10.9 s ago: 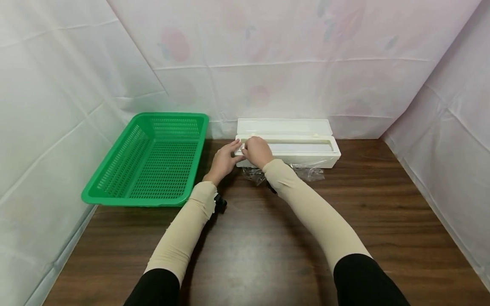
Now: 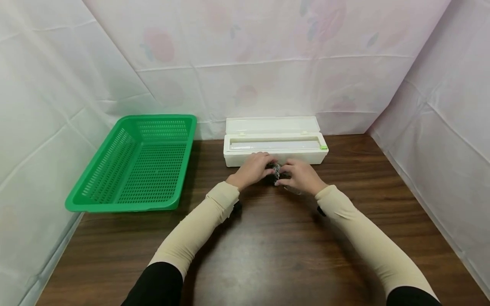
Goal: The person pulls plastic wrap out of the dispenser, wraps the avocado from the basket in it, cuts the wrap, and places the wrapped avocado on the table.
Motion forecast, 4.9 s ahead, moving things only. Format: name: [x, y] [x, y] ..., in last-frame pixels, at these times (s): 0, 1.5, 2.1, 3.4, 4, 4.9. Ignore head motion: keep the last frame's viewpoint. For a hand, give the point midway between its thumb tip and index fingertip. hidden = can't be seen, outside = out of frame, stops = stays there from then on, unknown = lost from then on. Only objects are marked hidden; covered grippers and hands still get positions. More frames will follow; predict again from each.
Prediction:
left hand: [271, 167] [260, 165] [261, 165] [263, 165] [264, 164] [267, 170]
right hand: [272, 179] [272, 177] [272, 172] [265, 166] [271, 167] [273, 164]

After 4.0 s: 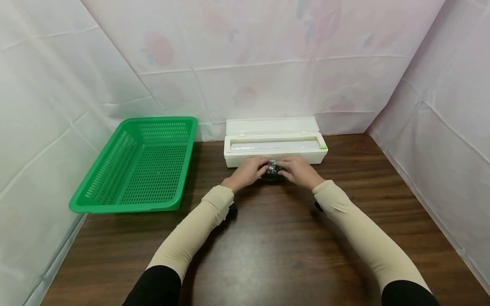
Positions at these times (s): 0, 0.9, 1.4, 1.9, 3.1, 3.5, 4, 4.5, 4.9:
clear plastic wrap sheet: [273, 169] [280, 173] [274, 170] [278, 172] [274, 173] [274, 174] [276, 174] [281, 178] [283, 177]
left hand: [264, 164] [267, 170] [265, 169] [265, 167] [264, 169] [263, 171] [263, 167] [262, 169] [257, 156]

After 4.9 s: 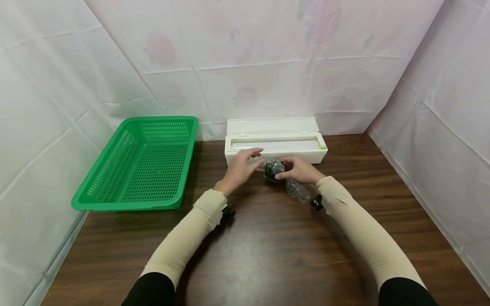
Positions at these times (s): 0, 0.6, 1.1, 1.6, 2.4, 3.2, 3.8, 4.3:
dark avocado: [274, 170] [277, 163] [273, 163] [265, 168] stops
clear plastic wrap sheet: [283, 177] [283, 172] [276, 172] [268, 177] stops
left hand: [257, 156] [246, 154] [252, 160] [253, 166] [254, 169] [254, 166] [257, 165] [258, 166]

